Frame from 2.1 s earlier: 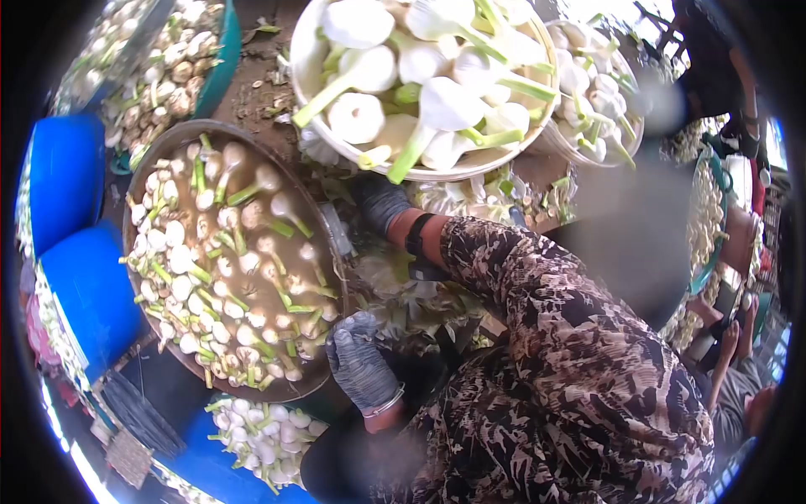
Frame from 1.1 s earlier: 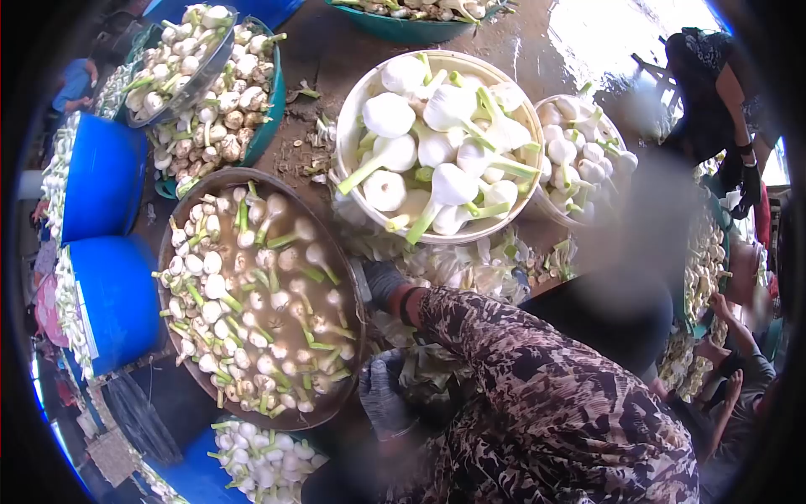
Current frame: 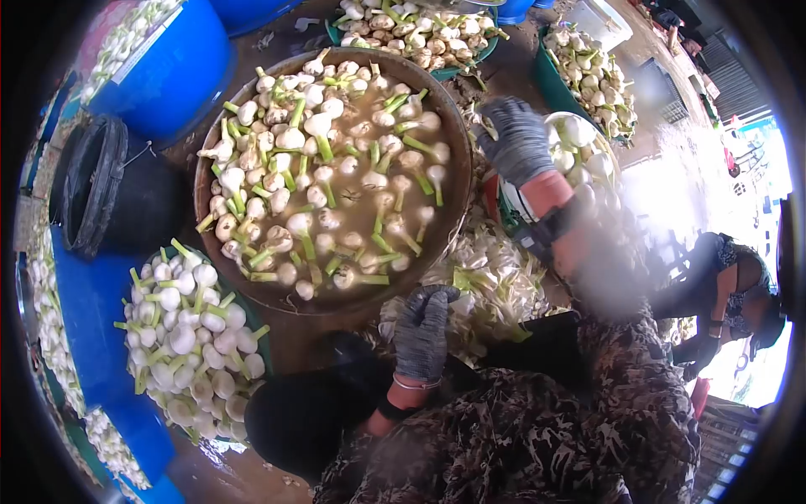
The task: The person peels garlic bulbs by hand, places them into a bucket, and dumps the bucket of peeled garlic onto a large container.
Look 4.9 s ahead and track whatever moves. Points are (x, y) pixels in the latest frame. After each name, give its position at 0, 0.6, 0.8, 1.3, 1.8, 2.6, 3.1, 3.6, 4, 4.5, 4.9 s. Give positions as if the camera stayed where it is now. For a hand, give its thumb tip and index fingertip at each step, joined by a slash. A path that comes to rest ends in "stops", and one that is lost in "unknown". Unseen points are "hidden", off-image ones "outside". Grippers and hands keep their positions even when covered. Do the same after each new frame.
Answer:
garlic bulb with green stem: hidden hidden hidden hidden (429, 242) (494, 279) (497, 285) (502, 296) (503, 302) (429, 285) (604, 193)
left hand: (438, 297)/(450, 294) (451, 290)/(461, 285) (459, 293)/(467, 288) (434, 297)/(445, 290) (406, 261)/(423, 249) (492, 291)/(476, 267) (492, 298)/(487, 263) (526, 315)/(512, 277) (524, 318)/(506, 276) (405, 272)/(435, 265) (510, 291)/(489, 254)
right hand: (476, 126)/(483, 109) (394, 204)/(398, 186) (396, 242)/(398, 230) (402, 179)/(391, 189) (434, 254)/(430, 223) (527, 279)/(531, 276) (526, 254)/(528, 251) (518, 300)/(519, 286) (523, 294)/(525, 283) (479, 322)/(476, 306) (603, 192)/(604, 177)

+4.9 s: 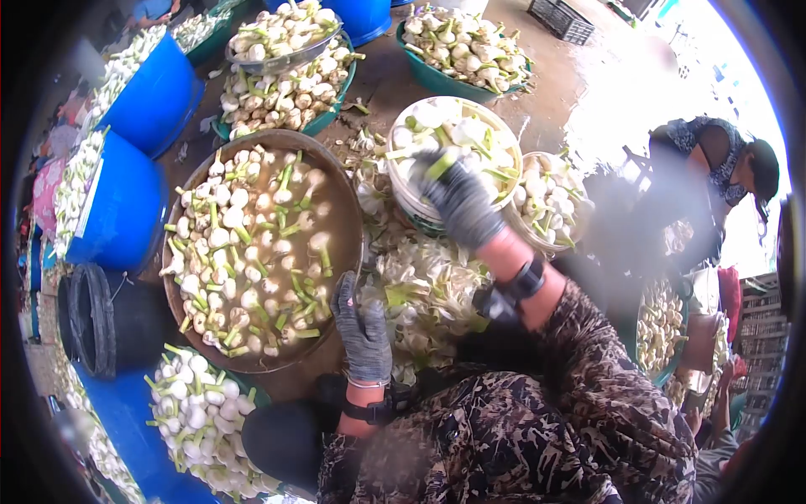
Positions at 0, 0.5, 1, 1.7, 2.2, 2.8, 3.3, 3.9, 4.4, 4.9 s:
garlic bulb with green stem: (320, 242) (320, 242) (316, 243) (356, 292) (357, 302) (386, 315) (383, 308) (405, 251) hidden hidden
left hand: (377, 301)/(352, 276) (347, 307)/(336, 291) (308, 310)/(303, 296) (362, 302)/(341, 284) (352, 314)/(347, 284) (400, 335)/(385, 291) (390, 323)/(377, 288) (394, 302)/(371, 271) (339, 305)/(328, 289) (312, 306)/(305, 295)
right hand: (420, 173)/(422, 155) (375, 132)/(389, 130) (320, 272)/(319, 270) (376, 287)/(383, 280) (417, 247)/(419, 237) (392, 299)/(399, 290) (404, 295)/(400, 289) (407, 241)/(390, 235) (338, 211)/(336, 193) (322, 263)/(316, 261)

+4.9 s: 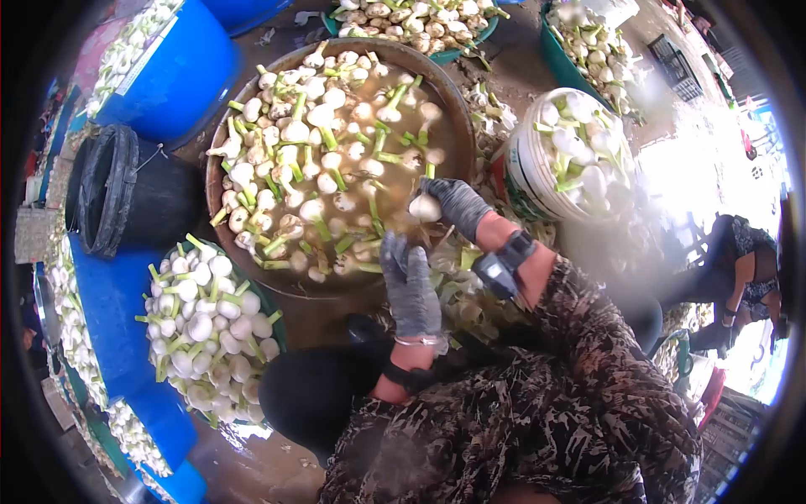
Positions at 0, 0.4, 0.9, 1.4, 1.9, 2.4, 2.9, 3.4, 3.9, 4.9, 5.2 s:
garlic bulb with green stem: (426, 207) (462, 250) (487, 265) (487, 263) (503, 278) (518, 294) (507, 282) (506, 277) (495, 275) (511, 285) (551, 286)
left hand: (419, 250)/(408, 233) (463, 256)/(451, 233) (488, 274)/(475, 248) (495, 277)/(482, 249) (508, 288)/(511, 266) (527, 310)/(521, 281) (520, 293)/(514, 278) (514, 289)/(500, 251) (507, 291)/(492, 249) (513, 278)/(506, 248) (556, 296)/(537, 246)
right hand: (423, 202)/(415, 197) (493, 231)/(495, 222) (517, 243)/(521, 241) (510, 254)/(515, 249) (527, 293)/(528, 275) (537, 290)/(533, 276) (524, 284)/(526, 271) (525, 281)/(531, 271) (560, 237)/(563, 227) (520, 275)/(517, 269) (539, 296)/(523, 283)

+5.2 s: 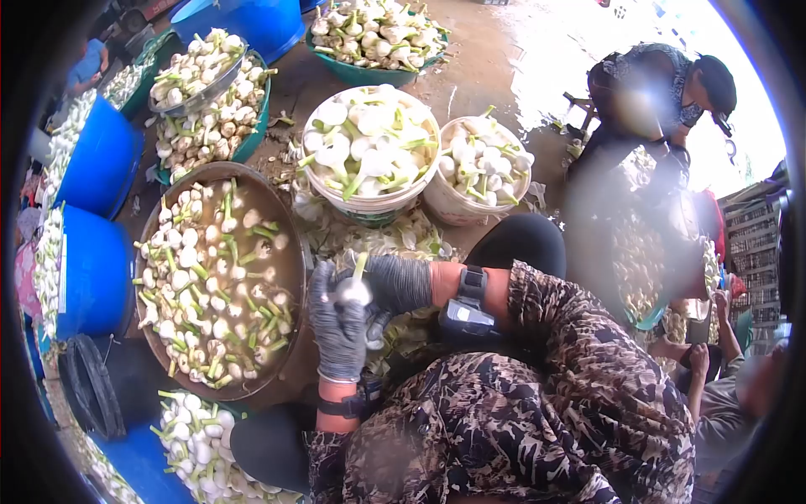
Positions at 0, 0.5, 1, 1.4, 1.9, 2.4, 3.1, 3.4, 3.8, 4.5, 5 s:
garlic bulb with green stem: (281, 241) (281, 241) (279, 270) (279, 296) (317, 291) (326, 298) (339, 315) (340, 312) (342, 305) (318, 308) (401, 226)
left hand: (350, 300)/(316, 270) (312, 313)/(297, 294) (277, 322)/(269, 308) (272, 309)/(278, 296) (313, 299)/(297, 287) (317, 315)/(300, 293) (346, 331)/(319, 287) (349, 329)/(315, 285) (345, 315)/(326, 284) (281, 305)/(307, 288) (333, 292)/(316, 268)
right hand: (355, 304)/(341, 300) (433, 157)/(435, 148) (276, 249)/(271, 240) (275, 294)/(284, 278) (332, 280)/(333, 271) (335, 268)/(340, 260) (337, 302)/(334, 292) (342, 311)/(342, 299) (340, 295)/(345, 287) (361, 330)/(356, 325) (388, 204)/(387, 207)

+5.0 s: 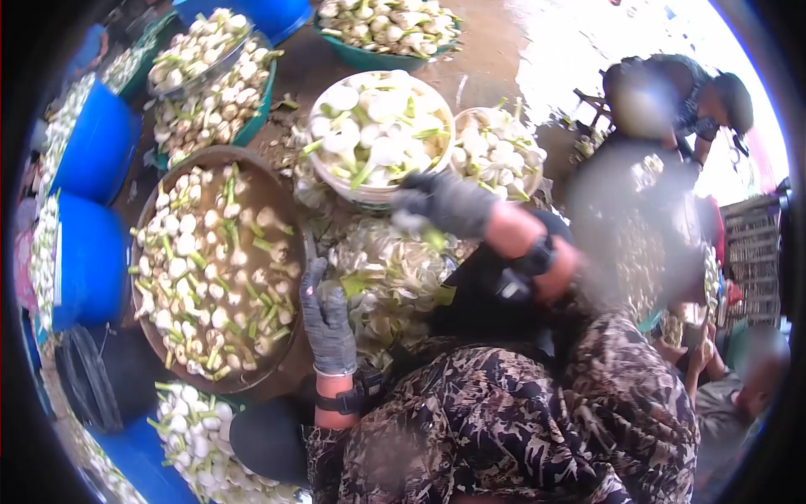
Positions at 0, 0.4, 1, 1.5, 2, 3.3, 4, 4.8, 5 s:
garlic bulb with dirty skin: hidden (249, 267) (266, 281) (282, 294) (308, 298) (315, 309) (346, 326) (345, 308) (350, 317)
left hand: (340, 290)/(322, 263) (311, 303)/(308, 283) (276, 318)/(272, 303) (304, 303)/(293, 287) (317, 304)/(302, 285) (324, 322)/(316, 286) (367, 336)/(334, 283) (355, 318)/(334, 283) (352, 330)/(342, 292)
right hand: (402, 198)/(399, 200) (442, 157)/(457, 131) (284, 258)/(273, 251) (299, 305)/(287, 272) (330, 284)/(339, 277) (338, 302)/(335, 292) (346, 307)/(347, 295) (351, 252)/(350, 256) (361, 240)/(363, 241)

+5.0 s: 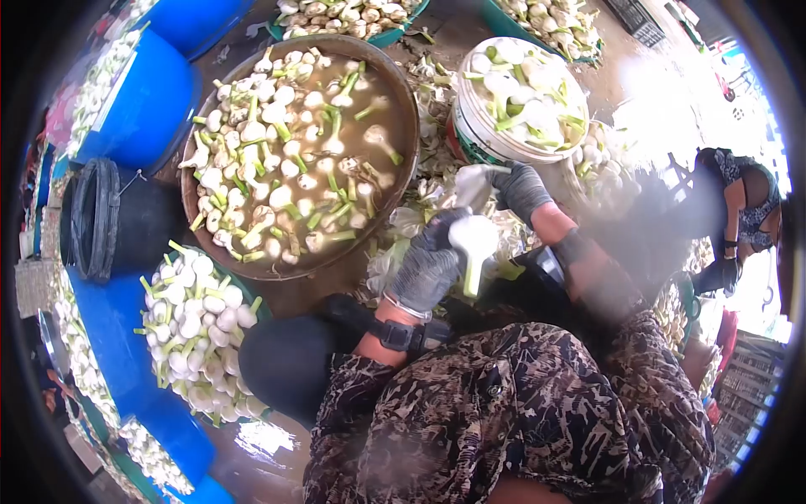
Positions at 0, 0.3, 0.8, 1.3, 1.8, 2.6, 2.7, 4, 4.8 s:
garlic bulb with dirty skin: (474, 237) (439, 247) (405, 238) (448, 245) (446, 259) (456, 278) (454, 275) hidden hidden
large garlic bulb with green stem: (375, 135) (375, 135) (378, 139) (435, 197) (438, 208) (461, 226) (456, 222) (454, 223) (458, 212)
left hand: (468, 251)/(467, 212) (417, 225)/(433, 226) (369, 204)/(390, 192) (442, 210)/(434, 188) (442, 222)/(437, 193) (477, 251)/(459, 197) (475, 247)/(454, 198) (471, 238)/(453, 213) (475, 229)/(460, 209)
right hand: (483, 178)/(482, 181) (414, 161)/(426, 147) (398, 158)/(404, 145) (478, 185)/(479, 173) (491, 165)/(492, 170) (480, 204)/(482, 196) (483, 208)/(485, 196) (480, 227)/(473, 212) (483, 191)/(485, 184)

